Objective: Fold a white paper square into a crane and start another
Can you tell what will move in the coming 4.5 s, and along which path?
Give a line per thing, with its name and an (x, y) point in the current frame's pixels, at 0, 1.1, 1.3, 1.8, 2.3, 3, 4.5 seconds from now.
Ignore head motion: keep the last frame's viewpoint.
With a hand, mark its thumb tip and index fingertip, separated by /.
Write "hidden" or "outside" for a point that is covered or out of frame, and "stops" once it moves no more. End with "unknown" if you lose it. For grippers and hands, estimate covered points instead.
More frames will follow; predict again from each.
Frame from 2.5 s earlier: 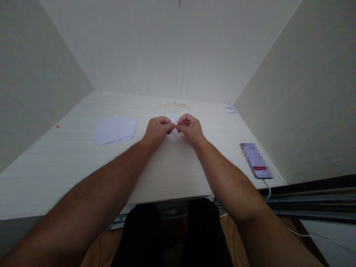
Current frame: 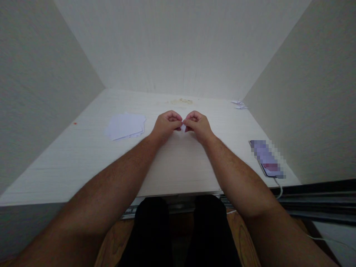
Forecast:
white paper origami crane: (184, 126) (182, 125) (183, 121) (182, 119) (184, 119) (183, 119) (181, 127)

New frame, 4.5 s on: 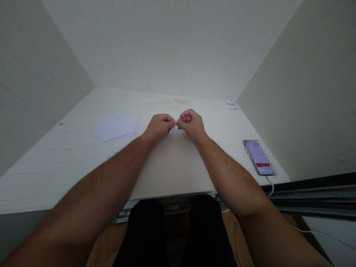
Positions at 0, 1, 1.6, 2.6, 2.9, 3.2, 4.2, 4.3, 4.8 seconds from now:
white paper origami crane: (176, 128) (176, 121) (174, 118) (176, 117) (176, 117) (176, 119) (175, 123) stops
left hand: (176, 125)/(174, 125) (175, 119)/(173, 120) (171, 115)/(168, 115) (173, 119)/(171, 120) (174, 119)/(172, 120) (176, 120)/(174, 122) (177, 124)/(172, 123) stops

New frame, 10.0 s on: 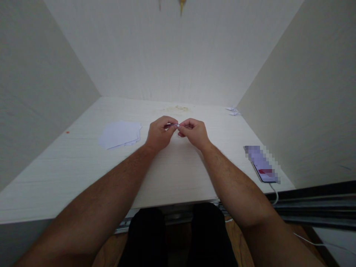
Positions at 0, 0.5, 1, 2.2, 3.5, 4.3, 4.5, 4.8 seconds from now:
right hand: (175, 126)/(180, 128) (178, 126)/(179, 129) (180, 126)/(179, 129) (179, 127)/(179, 131) (175, 131)/(178, 136) stops

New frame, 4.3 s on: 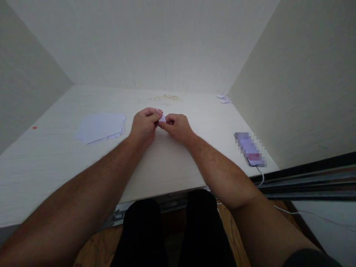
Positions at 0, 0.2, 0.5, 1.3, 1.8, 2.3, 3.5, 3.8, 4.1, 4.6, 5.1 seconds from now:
left hand: (163, 113)/(159, 115) (164, 112)/(161, 114) (165, 114)/(160, 117) (164, 112)/(161, 116) (163, 111)/(164, 114) (165, 113)/(164, 111) (165, 119)/(167, 116) (162, 119)/(163, 119) stops
right hand: (158, 122)/(166, 127) (159, 121)/(165, 126) (158, 121)/(167, 126) (161, 118)/(165, 124) (167, 114)/(171, 114) (162, 115)/(167, 113) (168, 117)/(170, 118) (168, 118)/(169, 119) (169, 118)/(170, 119) (165, 120)/(167, 117) (169, 119)/(170, 120)

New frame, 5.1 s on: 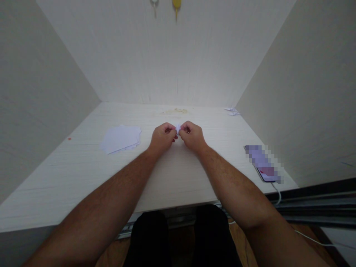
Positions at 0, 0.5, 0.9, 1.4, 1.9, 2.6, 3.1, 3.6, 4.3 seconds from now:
left hand: (176, 132)/(176, 132) (175, 133)/(175, 132) (182, 136)/(176, 131) (178, 135)/(175, 132) (175, 133)/(176, 133) (177, 131)/(175, 134) (177, 128)/(174, 132) (176, 130)/(173, 135) (180, 129)/(175, 131)
right hand: (180, 131)/(182, 132) (181, 130)/(179, 129) (179, 128)/(181, 132) (179, 130)/(181, 133) (179, 130)/(182, 133) (178, 133)/(182, 135) (180, 128)/(184, 134) (187, 132)/(189, 138) (180, 126)/(183, 127)

